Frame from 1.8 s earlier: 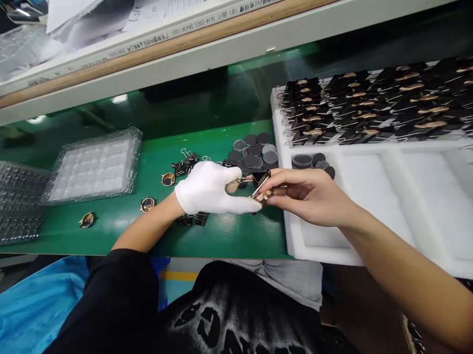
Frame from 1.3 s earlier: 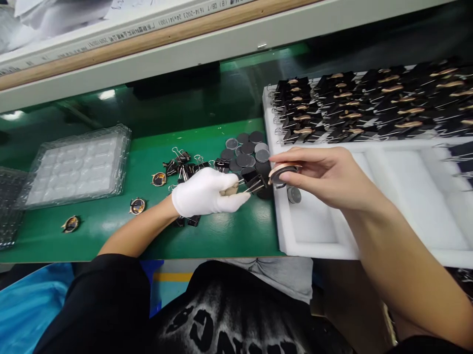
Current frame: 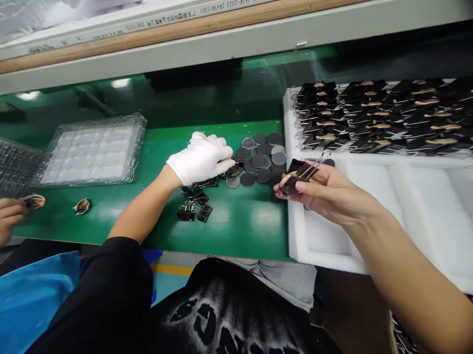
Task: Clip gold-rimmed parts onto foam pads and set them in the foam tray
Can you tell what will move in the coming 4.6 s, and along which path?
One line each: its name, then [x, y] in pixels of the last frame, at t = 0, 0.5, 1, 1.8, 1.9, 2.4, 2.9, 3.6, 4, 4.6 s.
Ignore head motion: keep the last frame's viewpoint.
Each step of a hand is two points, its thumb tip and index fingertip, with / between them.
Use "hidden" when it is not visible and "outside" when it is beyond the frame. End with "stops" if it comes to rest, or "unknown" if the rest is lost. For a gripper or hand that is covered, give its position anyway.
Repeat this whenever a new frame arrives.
gold-rimmed watch case: [288, 183] [278, 193] [276, 195] [290, 168] [291, 166] [309, 244] outside hidden hidden hidden
black binder clip: [293, 184] [292, 188] [288, 192] [306, 163] [306, 164] [325, 251] outside hidden hidden hidden
black binder clip: [234, 169] [269, 180] [268, 184] [274, 172] [275, 171] [291, 239] outside hidden hidden hidden
left hand: [232, 160]/[219, 163] [262, 189]/[240, 181] [260, 192]/[234, 189] [267, 183]/[243, 189] [263, 183]/[241, 188] [260, 217]/[268, 212] [264, 199]/[274, 185] [197, 177]/[197, 149] [132, 181]/[119, 163] [159, 202]/[155, 192]
right hand: [292, 184]/[289, 176] [273, 206]/[276, 192] [274, 204]/[276, 191] [285, 171]/[289, 161] [295, 170]/[293, 157] [313, 251]/[288, 220] outside outside/[460, 205] [276, 194]/[272, 192] [276, 203]/[274, 205]

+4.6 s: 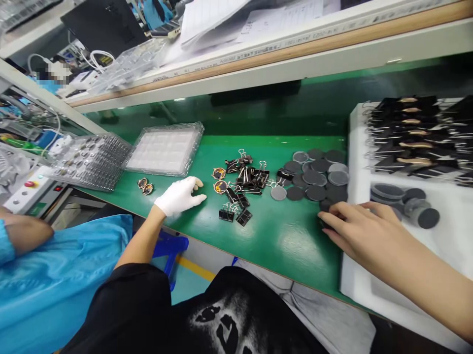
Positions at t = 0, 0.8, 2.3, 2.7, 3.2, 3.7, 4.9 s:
gold-rimmed watch case: [195, 187] [216, 190] [359, 171] [351, 186] [338, 199] [365, 177] [362, 174]
round black foam pad: [325, 220] [334, 220] [356, 172] [343, 189] [335, 204] [360, 180] [347, 176]
black binder clip: hidden hidden [285, 170] [318, 173] [315, 195] hidden hidden
left hand: [204, 195]/[202, 187] [222, 195]/[221, 184] [289, 174]/[279, 163] [311, 157]/[296, 170] [312, 213]/[275, 195] [305, 183]/[284, 194] unknown
right hand: [331, 223]/[327, 226] [324, 227]/[320, 212] [356, 169]/[357, 164] [348, 188]/[334, 179] [332, 208]/[323, 194] [364, 176]/[353, 171] [339, 186]/[336, 168]

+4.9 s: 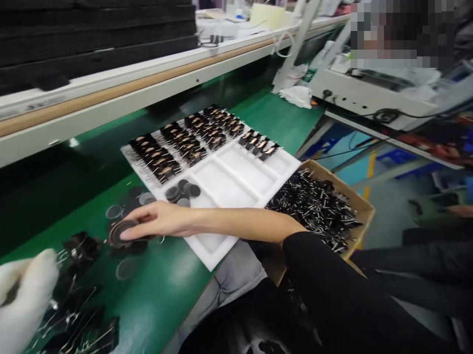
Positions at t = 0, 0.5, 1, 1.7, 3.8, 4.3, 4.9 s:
gold-rimmed watch case: [120, 233] [123, 250] [127, 249] [173, 237] [266, 173] stops
round black foam pad: [124, 233] [126, 250] [130, 248] [167, 242] hidden hidden hidden
black binder clip: hidden hidden [111, 247] [156, 259] hidden hidden hidden
right hand: [120, 251]/[115, 232] [130, 269]/[118, 253] [127, 255]/[121, 249] [165, 254]/[159, 249] [271, 163]/[262, 150] unknown

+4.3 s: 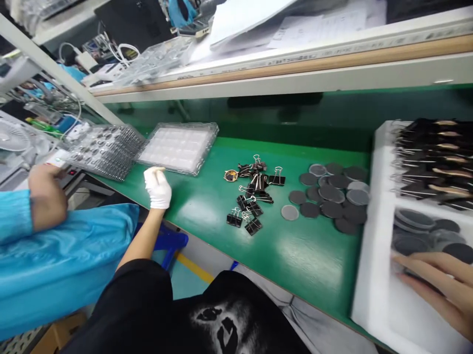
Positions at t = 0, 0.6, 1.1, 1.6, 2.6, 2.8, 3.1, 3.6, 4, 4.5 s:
gold-rimmed watch case: [231, 176] [229, 174] [278, 165] [373, 190] [390, 204] [384, 212] [391, 226] [424, 209] [425, 201] [468, 203]
round black foam pad: hidden [450, 252] [415, 224] [391, 202] [383, 206] [376, 214] [376, 229] [414, 211] [412, 203] [471, 202]
black binder clip: hidden hidden hidden hidden [282, 174] [349, 181] [363, 204] [380, 205] [394, 207] [414, 209]
black binder clip: hidden hidden hidden hidden hidden hidden hidden [361, 195] [366, 200] [443, 218]
left hand: [161, 173]/[166, 169] [233, 181]/[229, 172] [272, 170]/[268, 154] [356, 189]/[369, 177] [295, 171]/[277, 172] [341, 169]/[315, 182] [349, 213]/[312, 200] [343, 205]/[307, 202] [352, 214]/[311, 210] [319, 171]/[294, 175]

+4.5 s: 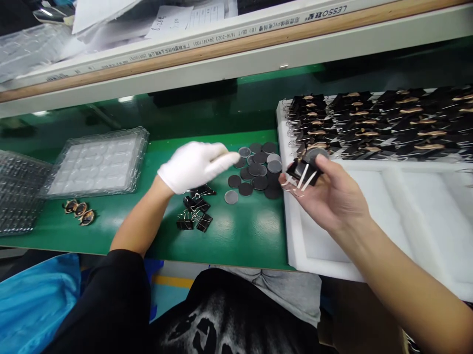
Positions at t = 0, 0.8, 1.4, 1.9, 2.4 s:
gold-rimmed watch case: [310, 159] [277, 187] [279, 192] [300, 195] [293, 191]
round black foam pad: [316, 157] [280, 188] [281, 194] [303, 195] hidden
black binder clip: [307, 173] [283, 202] [284, 208] [319, 192] hidden
black binder clip: hidden [267, 175] [263, 180] [282, 199] [278, 192]
left hand: [233, 159]/[221, 167] [253, 179]/[237, 177] [257, 191]/[229, 189] [270, 210]/[246, 209] [270, 197]/[258, 204]
right hand: [306, 156]/[305, 158] [273, 188]/[262, 184] [283, 195]/[270, 192] [296, 203]/[291, 196] [291, 196]/[283, 193]

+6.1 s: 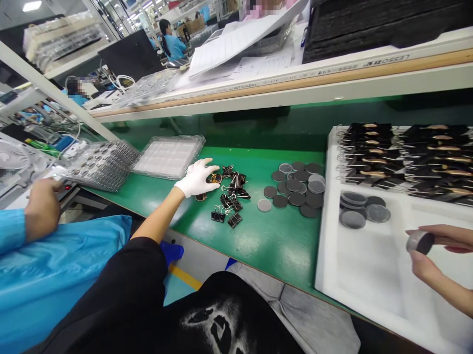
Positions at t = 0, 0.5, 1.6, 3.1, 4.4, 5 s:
gold-rimmed watch case: [215, 178] [211, 173] [301, 180] [276, 212] [325, 182] [363, 178]
round black foam pad: hidden [356, 214] [303, 186] [277, 215] [326, 185] [369, 177]
black binder clip: hidden hidden hidden [272, 180] hidden [346, 190]
black binder clip: hidden hidden hidden hidden [305, 194] [363, 192]
left hand: [218, 184]/[218, 169] [214, 171]/[212, 173] [290, 182]/[303, 171] [282, 186]/[262, 182] [297, 203]/[269, 200] [266, 181]/[252, 182]

